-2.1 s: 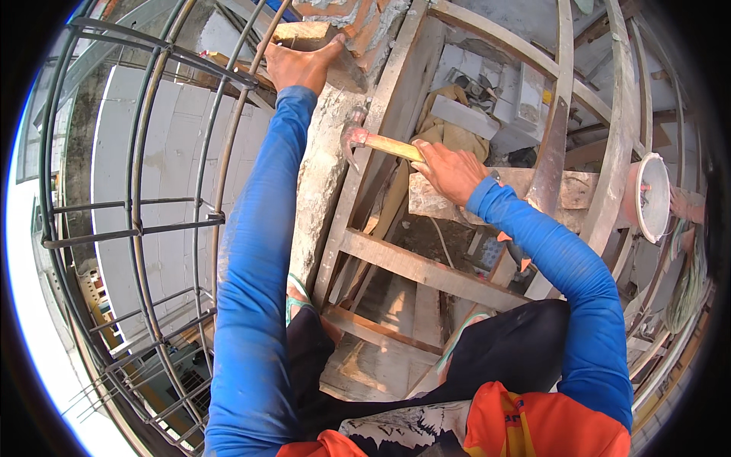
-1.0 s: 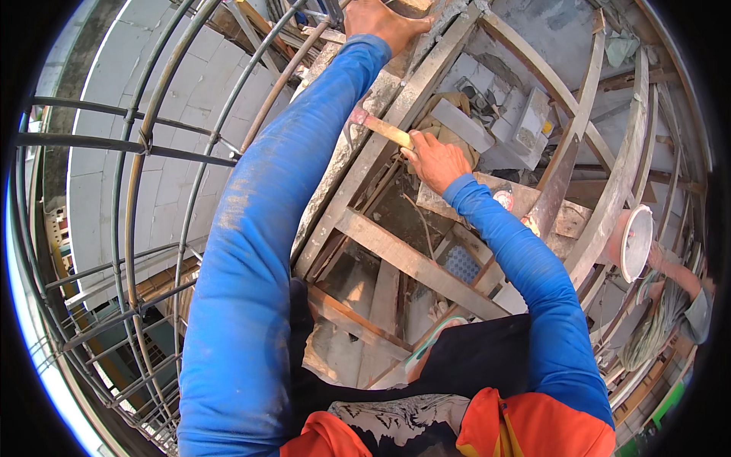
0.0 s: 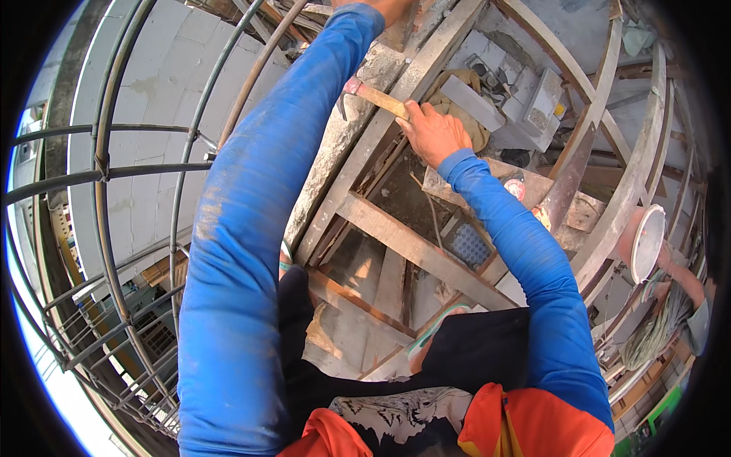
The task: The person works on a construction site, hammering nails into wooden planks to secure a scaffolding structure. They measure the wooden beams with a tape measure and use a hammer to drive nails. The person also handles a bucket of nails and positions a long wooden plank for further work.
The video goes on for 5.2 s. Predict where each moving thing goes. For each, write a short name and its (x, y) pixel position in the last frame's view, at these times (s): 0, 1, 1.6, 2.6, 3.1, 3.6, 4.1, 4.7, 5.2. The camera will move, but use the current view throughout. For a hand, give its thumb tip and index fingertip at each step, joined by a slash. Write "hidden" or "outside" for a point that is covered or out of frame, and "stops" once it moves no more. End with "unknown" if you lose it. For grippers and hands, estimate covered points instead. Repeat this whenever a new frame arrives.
claw hammer with wooden handle: (379, 99) (336, 168) (334, 179) (350, 151) (358, 129) (387, 85) (336, 158) (384, 98) (356, 165)
right hand: (401, 122)/(414, 114) (370, 169)/(370, 148) (373, 181)/(369, 158) (390, 145)/(385, 126) (386, 148)/(387, 132) (408, 109)/(415, 92) (370, 171)/(366, 148) (405, 123)/(413, 105) (393, 149)/(386, 129)

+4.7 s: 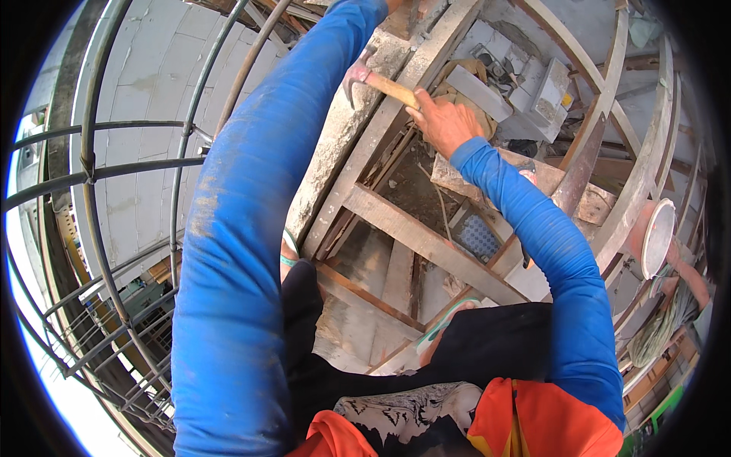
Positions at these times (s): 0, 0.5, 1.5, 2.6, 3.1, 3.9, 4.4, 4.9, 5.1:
claw hammer with wooden handle: (388, 88) (361, 158) (368, 148) (458, 155) (405, 43) (425, 89) (368, 77) (401, 89) (405, 91)
metal nail: hidden hidden hidden hidden hidden (370, 136) (371, 80) (371, 29) (371, 12)
left hand: outside outside outside outside (349, 64)/(405, 77) (367, 124)/(378, 135) (379, 65)/(388, 73) (368, 3)/(365, 9) (374, 2)/(374, 9)
right hand: (412, 113)/(420, 95) (400, 141)/(392, 120) (403, 155)/(405, 133) (483, 186)/(489, 163) (386, 100)/(390, 86) (393, 129)/(392, 119) (392, 110)/(397, 80) (422, 123)/(431, 102) (433, 123)/(442, 103)

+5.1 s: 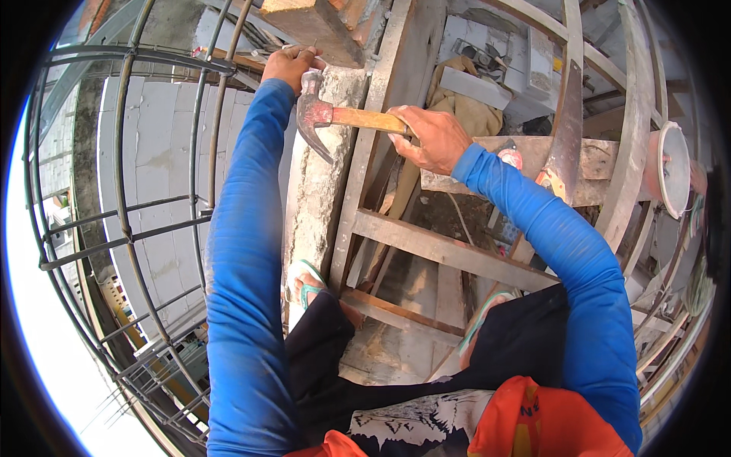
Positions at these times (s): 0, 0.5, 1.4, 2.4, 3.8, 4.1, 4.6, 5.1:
claw hammer with wooden handle: (360, 119) (348, 122) (333, 143) (369, 80) (324, 133) (336, 109) (321, 223) (336, 104)
left hand: (314, 48)/(319, 53) (309, 44)/(311, 54) (308, 41)/(307, 52) (333, 2)/(310, 6) (338, 6)/(308, 9) (338, 5)/(314, 4) (332, 9)/(300, 12) (353, 3)/(311, 3)
right hand: (394, 138)/(396, 116) (384, 136)/(381, 111) (371, 147)/(356, 122) (399, 94)/(402, 74) (359, 151)/(369, 133) (370, 127)/(381, 109) (358, 202)/(356, 184) (357, 148)/(360, 134)

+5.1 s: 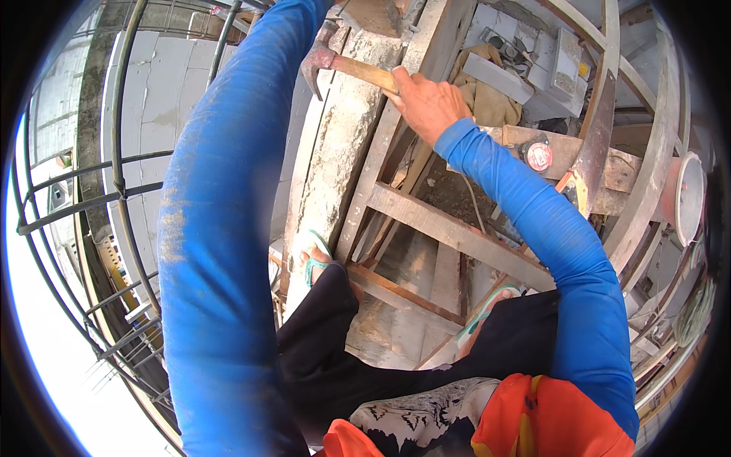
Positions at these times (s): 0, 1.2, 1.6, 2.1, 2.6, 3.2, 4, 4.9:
claw hammer with wooden handle: (361, 71) (336, 213) (339, 181) (363, 81) (335, 201) (352, 94) (341, 163) (357, 106)
right hand: (379, 119)/(384, 105) (367, 192)/(363, 181) (378, 159)/(376, 149) (390, 120)/(396, 104) (372, 180)/(368, 172) (385, 113)/(395, 99) (380, 164)/(379, 149) (390, 141)/(387, 132)

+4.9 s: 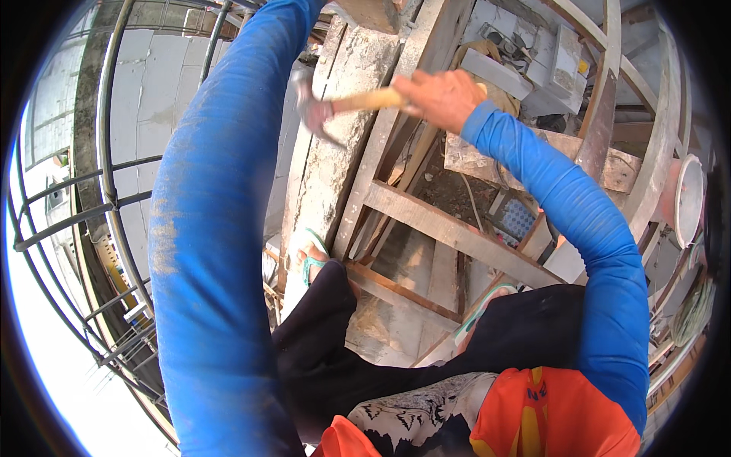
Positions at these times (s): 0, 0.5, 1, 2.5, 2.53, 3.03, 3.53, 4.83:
claw hammer with wooden handle: (362, 102) (379, 62) (346, 149) (473, 218) (479, 214) (568, 164) (563, 169) (400, 30)
left hand: outside outside outside outside outside (369, 104)/(373, 107) (396, 98)/(394, 91) (369, 27)/(362, 20)
right hand: (394, 138)/(391, 129) (410, 87)/(422, 74) (390, 147)/(389, 130) (501, 257)/(518, 231) (504, 253)/(521, 228) (542, 222)/(549, 199) (552, 217)/(553, 204) (428, 72)/(431, 46)

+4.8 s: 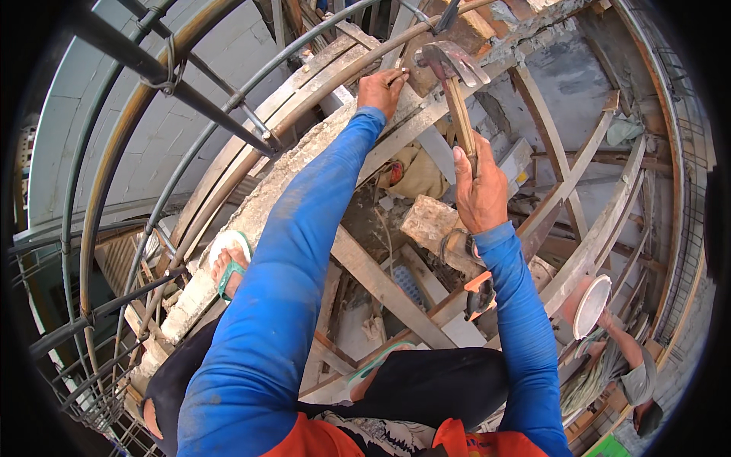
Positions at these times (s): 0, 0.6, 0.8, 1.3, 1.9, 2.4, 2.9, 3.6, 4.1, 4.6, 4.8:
claw hammer with wooden handle: (457, 109) (434, 103) (444, 98) (432, 99) (426, 106) (431, 107) (489, 198) (542, 332) (573, 275) (515, 291) (510, 285)
left hand: (408, 77)/(405, 68) (407, 77)/(402, 71) (407, 79)/(404, 72) (401, 83)/(403, 72) (387, 89)/(376, 60) (393, 98)/(380, 64) (389, 96)/(377, 61) (406, 134)/(429, 110) unknown
right hand: (458, 153)/(468, 134) (441, 136)/(451, 120) (442, 133)/(453, 118) (439, 135)/(449, 119) (439, 140)/(447, 124) (438, 138)/(448, 125) (483, 241)/(492, 218) (507, 348)/(522, 323) (548, 298)/(550, 282) (494, 305)/(502, 299) (488, 292)/(498, 295)

